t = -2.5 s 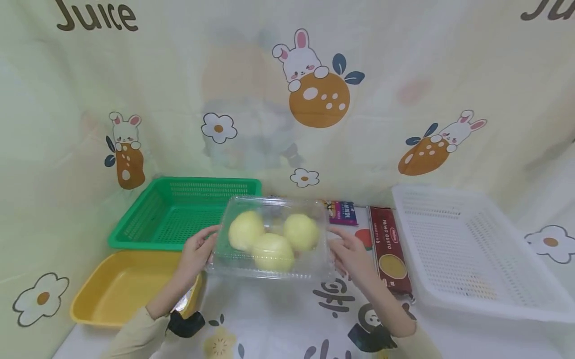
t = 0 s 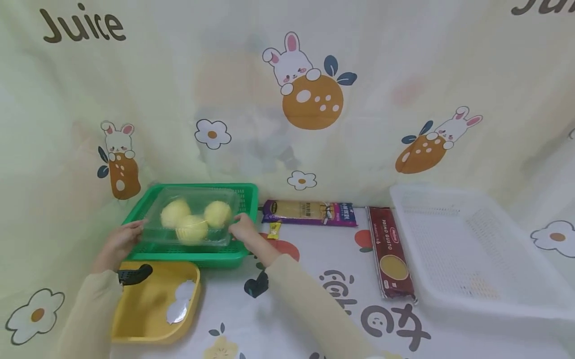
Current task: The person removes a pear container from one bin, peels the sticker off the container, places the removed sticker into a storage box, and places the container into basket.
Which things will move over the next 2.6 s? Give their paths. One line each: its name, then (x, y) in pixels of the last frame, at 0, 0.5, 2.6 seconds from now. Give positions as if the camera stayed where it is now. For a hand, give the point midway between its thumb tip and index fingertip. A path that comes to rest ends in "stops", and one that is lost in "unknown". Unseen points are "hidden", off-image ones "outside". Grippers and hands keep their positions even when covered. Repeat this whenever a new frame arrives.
right hand: (244, 223) (245, 223) (250, 213)

